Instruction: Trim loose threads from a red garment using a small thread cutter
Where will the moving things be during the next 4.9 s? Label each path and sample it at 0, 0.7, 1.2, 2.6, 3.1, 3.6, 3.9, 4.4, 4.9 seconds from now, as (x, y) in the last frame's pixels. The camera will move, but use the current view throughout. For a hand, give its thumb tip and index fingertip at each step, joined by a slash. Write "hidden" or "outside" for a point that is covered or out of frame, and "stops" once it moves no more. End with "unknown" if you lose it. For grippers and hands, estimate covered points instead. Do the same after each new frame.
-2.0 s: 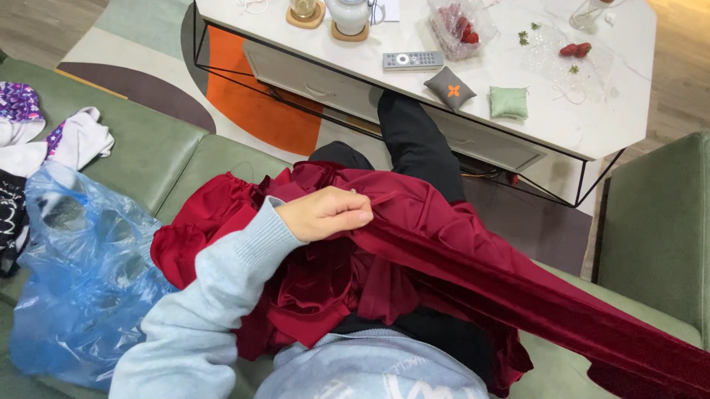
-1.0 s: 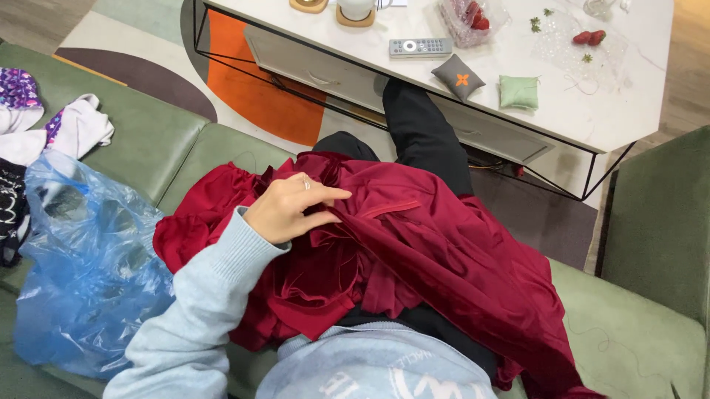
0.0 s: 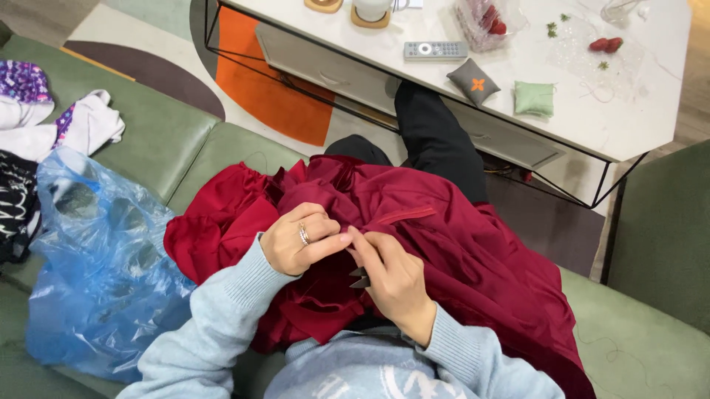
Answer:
dark red velvet garment: (410, 238) (430, 248) (423, 253) (420, 243) (462, 262) (485, 266) (485, 267) (443, 260) (390, 240)
small black thread cutter: (362, 278) hidden hidden (563, 323) (621, 307) (672, 322) (705, 334) (588, 367) (564, 363)
left hand: (335, 238)/(348, 232) (349, 252)/(348, 242) (543, 366)/(527, 347) (550, 299)/(548, 301) (510, 212)/(500, 237) (430, 148)/(410, 189) (380, 135)/(356, 178) outside/(519, 387) (299, 211)/(308, 227)

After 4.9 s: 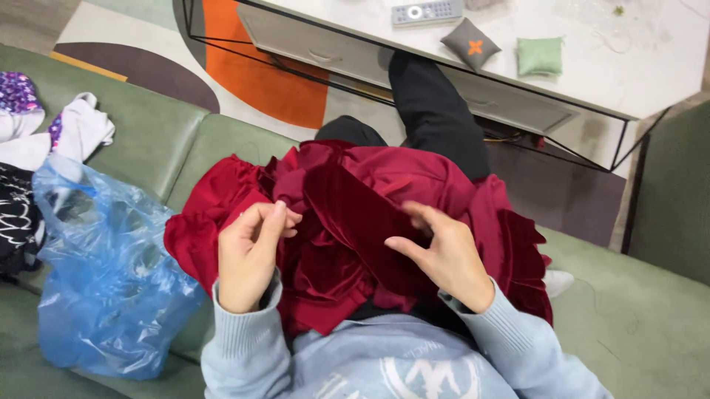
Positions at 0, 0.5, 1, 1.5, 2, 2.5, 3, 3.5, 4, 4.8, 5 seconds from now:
dark red velvet garment: (383, 227) (374, 226) (369, 217) (360, 218) (335, 207) (334, 206) (317, 203) stops
small black thread cutter: (570, 350) (542, 347) (408, 232) (393, 231) (374, 230) (337, 237) (343, 235) (367, 238) (364, 252) (363, 260) (364, 261)
left hand: (282, 206)/(294, 221) (387, 283)/(361, 299) (326, 227)/(327, 232) (348, 251)/(320, 240) (280, 254)/(265, 245) (273, 257)/(271, 245) (280, 239)/(267, 232) (301, 229)/(294, 222) (303, 230)/(290, 222) (306, 230)/(283, 227) (306, 230)/(282, 228)
right hand: (390, 245)/(404, 206) outside/(497, 392) (377, 238)/(377, 227) (341, 296)/(329, 295) (338, 221)/(335, 217) (314, 238)/(308, 226) (308, 227)/(307, 221) (329, 233)/(333, 232) (329, 238)/(332, 231) (332, 241)/(329, 230) (333, 242)/(331, 231)

